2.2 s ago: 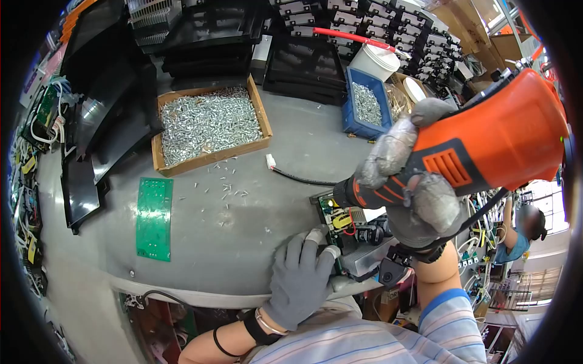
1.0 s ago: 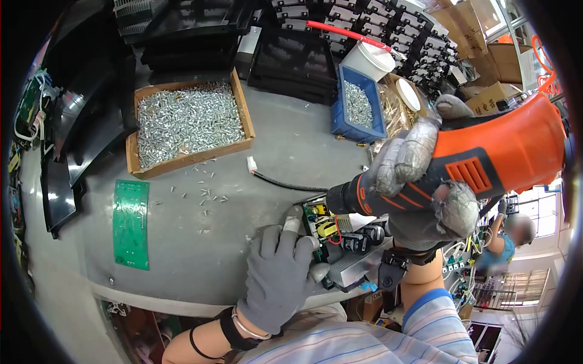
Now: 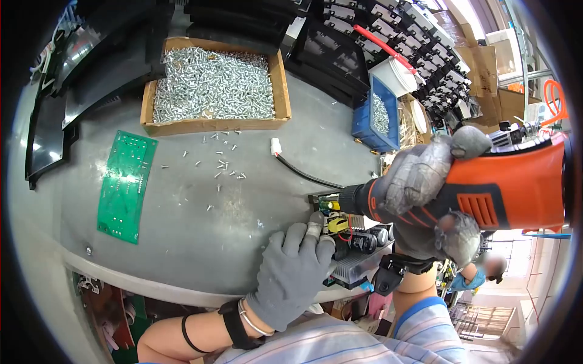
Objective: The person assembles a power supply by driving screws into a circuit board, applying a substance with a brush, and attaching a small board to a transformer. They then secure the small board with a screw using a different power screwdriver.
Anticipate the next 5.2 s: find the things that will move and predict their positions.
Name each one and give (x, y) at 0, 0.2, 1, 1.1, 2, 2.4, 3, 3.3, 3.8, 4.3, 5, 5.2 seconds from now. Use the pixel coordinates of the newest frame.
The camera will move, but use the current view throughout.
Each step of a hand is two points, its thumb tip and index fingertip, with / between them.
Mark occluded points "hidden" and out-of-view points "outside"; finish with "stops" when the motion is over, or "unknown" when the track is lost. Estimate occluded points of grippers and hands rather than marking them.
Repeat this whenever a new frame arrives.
orange and black electric screwdriver: (465, 196) (465, 185) (461, 284) (456, 292) (434, 331) (427, 329) (437, 319) (442, 312) (436, 324) (426, 328) (450, 320) (450, 299)
power supply circuit board with heat sinks: (353, 238) (352, 238) (352, 231) (352, 231) (352, 231) (352, 231) (352, 231) (352, 233) (352, 234) (351, 233) (375, 243) (370, 212)
left hand: (327, 264)/(322, 243) (328, 271)/(324, 246) (180, 175)/(178, 162) (280, 254)/(268, 226) (356, 328)/(352, 317) (348, 309)/(341, 304) (360, 322)/(342, 277) (330, 298)/(337, 257) (326, 289)/(345, 254) (326, 285)/(341, 255) (351, 282)/(397, 254) (344, 255)/(380, 211)
right hand: (452, 222)/(450, 127) (487, 226)/(476, 165) (494, 310)/(518, 258) (491, 317)/(518, 267) (480, 336)/(503, 299) (478, 338)/(495, 316) (481, 335)/(491, 309) (466, 338)/(487, 292) (422, 351)/(469, 299) outside/(446, 330) (465, 334)/(483, 304) (460, 304)/(471, 286)

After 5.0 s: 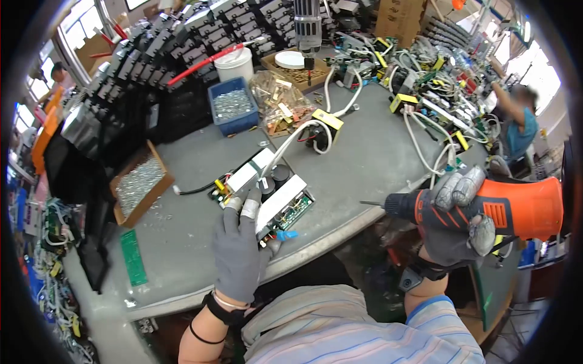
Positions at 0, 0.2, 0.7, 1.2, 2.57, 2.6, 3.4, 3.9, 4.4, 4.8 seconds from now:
orange and black electric screwdriver: (472, 207) (455, 179) (371, 151) (398, 151) stops
power supply circuit board with heat sinks: (264, 196) (247, 177) (241, 181) (249, 181) (238, 185) (237, 187) (242, 186) (240, 195) (242, 188) (245, 187)
yellow and black transformer with white leads: (322, 129) (322, 129) (322, 129) (318, 126) (177, 198) (177, 200) (186, 219) (141, 217) (154, 221) (154, 221)
small green terminal board with white leads: (344, 72) (344, 72) (344, 72) (344, 72) (255, 112) (255, 114) (150, 104) (84, 219) (89, 233) (89, 233)
silver pneumatic screwdriver: (308, 23) (308, 23) (308, 23) (308, 23) (308, 23) (308, 23) outside (352, 9) stops
left hand: (270, 241)/(255, 194) (245, 222)/(224, 175) (253, 249)/(257, 229) (246, 238)/(221, 193) (143, 201)/(154, 162) (142, 198)/(154, 162) (151, 208)/(157, 195) (108, 221)/(109, 217) (202, 211)/(183, 172) (251, 215)/(222, 175)
right hand: (482, 223)/(487, 149) (445, 180)/(451, 141) (382, 143)/(368, 136) (319, 150)/(311, 106) (265, 202)/(240, 134) (266, 202)/(240, 134) outside (266, 206)/(237, 141) (260, 204)/(235, 157) (264, 203)/(249, 163)

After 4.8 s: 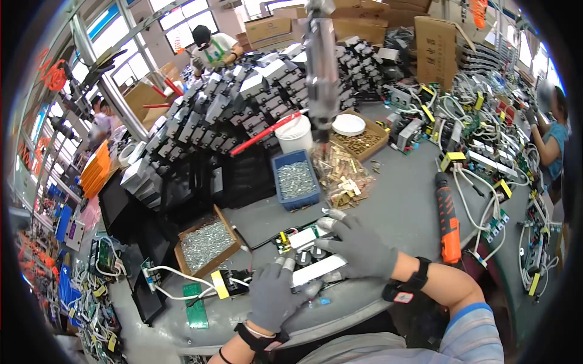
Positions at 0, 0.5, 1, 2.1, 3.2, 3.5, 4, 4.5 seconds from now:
orange and black electric screwdriver: (446, 217) (446, 217) (446, 217) (454, 217) (381, 296) (357, 307) (361, 303) (351, 320)
silver heat sink with black brackets: hidden hidden hidden (318, 240) (308, 228) stops
left hand: (317, 286)/(293, 252) (289, 276)/(280, 252) (224, 124)/(218, 96) (317, 274)/(323, 221) (200, 246)/(194, 233) (197, 240)/(194, 233) (238, 235)/(237, 232) (251, 249)/(249, 241)
right hand: (329, 276)/(318, 242) (323, 271)/(305, 238) (329, 248)/(317, 220) (446, 220)/(447, 206) (397, 327)/(372, 302) (373, 340)/(352, 305) (377, 336)/(355, 301) (372, 350)/(349, 308)

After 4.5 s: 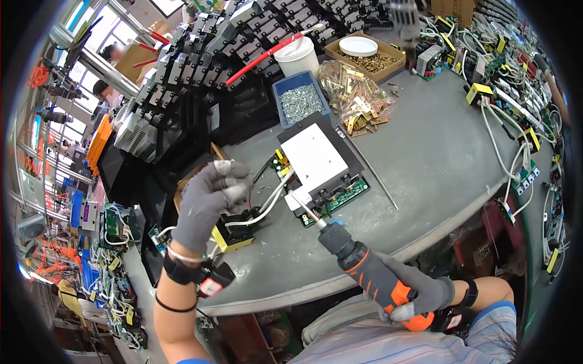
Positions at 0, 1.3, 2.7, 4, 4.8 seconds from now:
orange and black electric screwdriver: (372, 275) (413, 290) (420, 261) (304, 251) (348, 290)
silver heat sink with black brackets: (315, 155) (315, 155) (325, 164) (316, 155) (316, 155)
left hand: (245, 185)/(244, 176) (342, 219)/(305, 163) (329, 194)/(332, 130) (230, 204)/(229, 189) (252, 224)/(271, 218)
right hand: (396, 316)/(369, 259) (418, 332)/(396, 272) (435, 299)/(400, 265) (320, 275)/(308, 252) (376, 326)/(347, 275)

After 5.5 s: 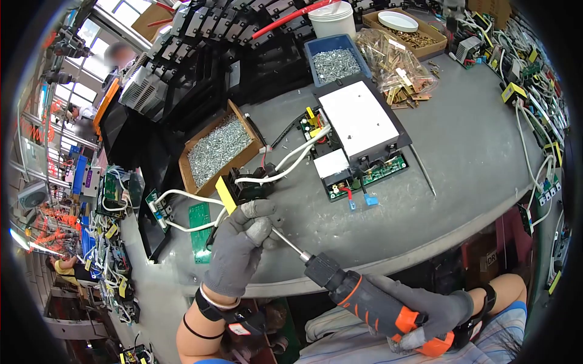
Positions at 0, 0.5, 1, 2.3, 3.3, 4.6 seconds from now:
orange and black electric screwdriver: (372, 304) (416, 318) (427, 319) (420, 308) (433, 315) (431, 287)
left hand: (263, 221)/(269, 204) (265, 248)/(261, 232) (317, 238)/(320, 212) (323, 176)/(330, 167) (327, 204)/(326, 188) (358, 204)/(342, 89)
right hand: (398, 346)/(372, 276) (417, 353)/(383, 290) (415, 360)/(397, 291) (405, 352)/(395, 279) (423, 349)/(386, 291) (420, 327)/(406, 258)

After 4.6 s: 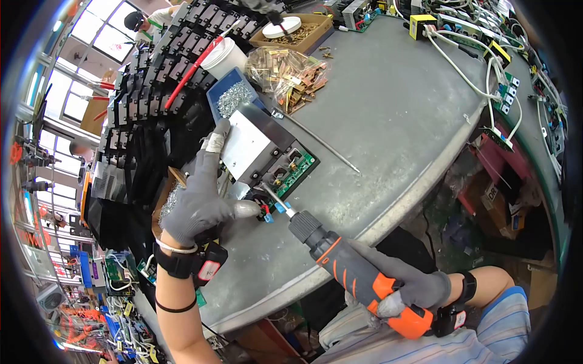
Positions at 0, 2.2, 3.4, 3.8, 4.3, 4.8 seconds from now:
orange and black electric screwdriver: (355, 271) (423, 59) stops
yellow and black transformer with white leads: hidden (148, 255) (144, 259) (185, 255) (189, 245) (174, 207)
small green terminal board with white leads: hidden (122, 273) (128, 201) (142, 180) (133, 129) (163, 92)
silver heat sink with black brackets: (251, 145) (178, 149) stops
left hand: (262, 216)/(218, 128) (112, 277)/(104, 271) (92, 211)/(129, 216) (127, 186)/(149, 203) (140, 207)/(152, 191) (172, 112)/(182, 102)
right hand: (383, 313)/(351, 245) (185, 223)/(149, 177) (125, 224)/(150, 224) (160, 188)/(167, 192) (165, 119)/(166, 136) (199, 116)/(204, 55)

